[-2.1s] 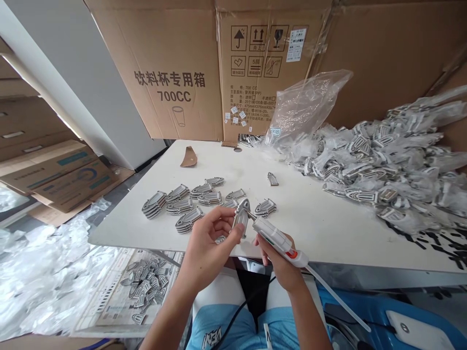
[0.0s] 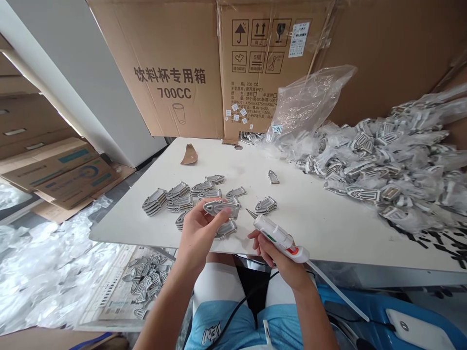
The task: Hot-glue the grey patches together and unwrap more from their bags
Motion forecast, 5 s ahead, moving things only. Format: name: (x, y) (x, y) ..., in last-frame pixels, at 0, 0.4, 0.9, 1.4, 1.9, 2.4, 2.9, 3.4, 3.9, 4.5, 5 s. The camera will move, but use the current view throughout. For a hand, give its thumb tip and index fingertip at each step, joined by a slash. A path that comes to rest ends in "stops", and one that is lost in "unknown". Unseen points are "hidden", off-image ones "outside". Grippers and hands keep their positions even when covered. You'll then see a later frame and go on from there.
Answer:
white hot glue gun: (279, 238) (278, 239) (278, 238) (277, 239) (277, 238) (277, 239) (276, 238) (274, 236) (274, 237) (318, 224) (315, 219)
grey pointed patch: (221, 206) (230, 210) (239, 218) (239, 220) (239, 221) (239, 221) (238, 220) (231, 219) (233, 209) (255, 176) (260, 195)
left hand: (232, 207)/(227, 204) (235, 208)/(230, 204) (241, 214)/(236, 213) (241, 215)/(236, 214) (241, 217)/(236, 214) (241, 218)/(236, 216) (241, 217)/(235, 215) (238, 218)/(237, 216) (234, 212)/(233, 208) (254, 177)/(253, 175) (261, 189)/(262, 186)
right hand: (258, 235)/(248, 240) (257, 236)/(249, 243) (256, 236)/(250, 243) (254, 234)/(256, 248) (254, 233)/(258, 248) (254, 233)/(258, 250) (254, 232)/(257, 249) (253, 232)/(252, 242) (252, 236)/(252, 240) (295, 215)/(295, 228) (294, 214)/(294, 224)

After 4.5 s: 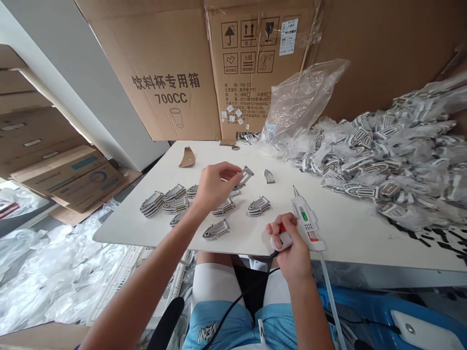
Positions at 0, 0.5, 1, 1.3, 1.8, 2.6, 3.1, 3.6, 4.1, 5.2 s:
white hot glue gun: (305, 224) (303, 219) (298, 216) (297, 216) (274, 229) (260, 240) (260, 241) (261, 241) (259, 238) (261, 242)
grey pointed patch: (243, 177) (253, 196) stops
grey pointed patch: (269, 176) (269, 176) (261, 177) (253, 171) (210, 199) (224, 214) (224, 215) (224, 216) (219, 213) (206, 209)
left hand: (243, 178)/(242, 176) (255, 189)/(256, 186) (264, 186)/(265, 181) (259, 174)/(255, 172) (212, 202)/(208, 199) (227, 218)/(222, 216) (226, 219)/(222, 218) (226, 219)/(221, 219) (220, 221)/(218, 217) (214, 208)/(212, 206)
right hand: (282, 216)/(283, 228) (283, 214)/(283, 224) (279, 212)/(279, 223) (277, 213)/(277, 224) (255, 226)/(252, 235) (239, 233)/(245, 248) (239, 234)/(253, 254) (240, 233)/(251, 255) (240, 233)/(238, 240) (240, 241)/(239, 247)

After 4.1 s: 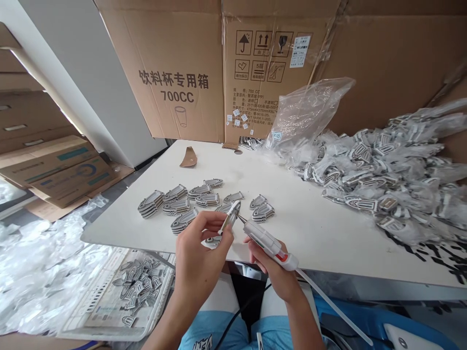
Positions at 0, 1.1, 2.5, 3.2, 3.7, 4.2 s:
white hot glue gun: (269, 245) (271, 250) (271, 251) (270, 249) (268, 249) (313, 231)
grey pointed patch: (230, 217) (216, 212) (229, 228) (229, 227) (222, 227) (235, 227)
left hand: (232, 226)/(229, 221) (227, 211)/(222, 210) (236, 226)/(231, 215) (233, 225)/(229, 213) (231, 223)/(232, 212) (241, 226)/(242, 222)
right hand: (250, 240)/(245, 246) (250, 247)/(247, 254) (249, 245)/(252, 257) (249, 243)/(252, 259) (248, 242)/(247, 246) (289, 227)/(282, 230)

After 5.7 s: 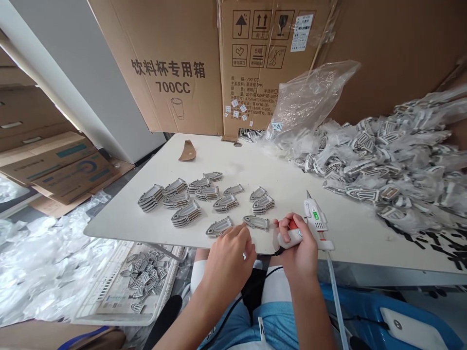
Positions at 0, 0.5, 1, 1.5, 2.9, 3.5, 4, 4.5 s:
thin stack of grey patches: (220, 227) (221, 226) (222, 226) (183, 207) (192, 210) hidden hidden (136, 297)
stack of grey patches: (186, 214) (186, 214) (186, 214) (186, 214) (191, 218) hidden hidden (129, 305)
left hand: (245, 246)/(245, 253) (239, 237)/(236, 243) (221, 231)/(224, 223) (187, 209)/(186, 202) (189, 224)/(191, 216) unknown

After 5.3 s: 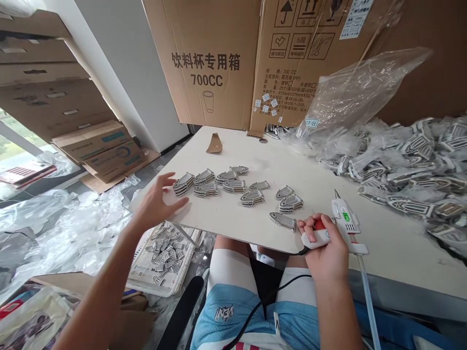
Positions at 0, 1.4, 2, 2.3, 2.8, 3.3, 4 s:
tall stack of grey patches: (183, 184) (147, 286) hidden hidden hidden hidden hidden
bunch of stacked grey patches: (205, 183) (205, 183) (205, 183) (205, 183) (209, 185) (185, 191) (187, 195)
left hand: (188, 199)/(177, 175) (151, 271)/(147, 275) (119, 196)/(116, 196) (214, 198)/(209, 166) (217, 194)/(213, 182) (194, 195)/(190, 191) (198, 199)/(189, 193)

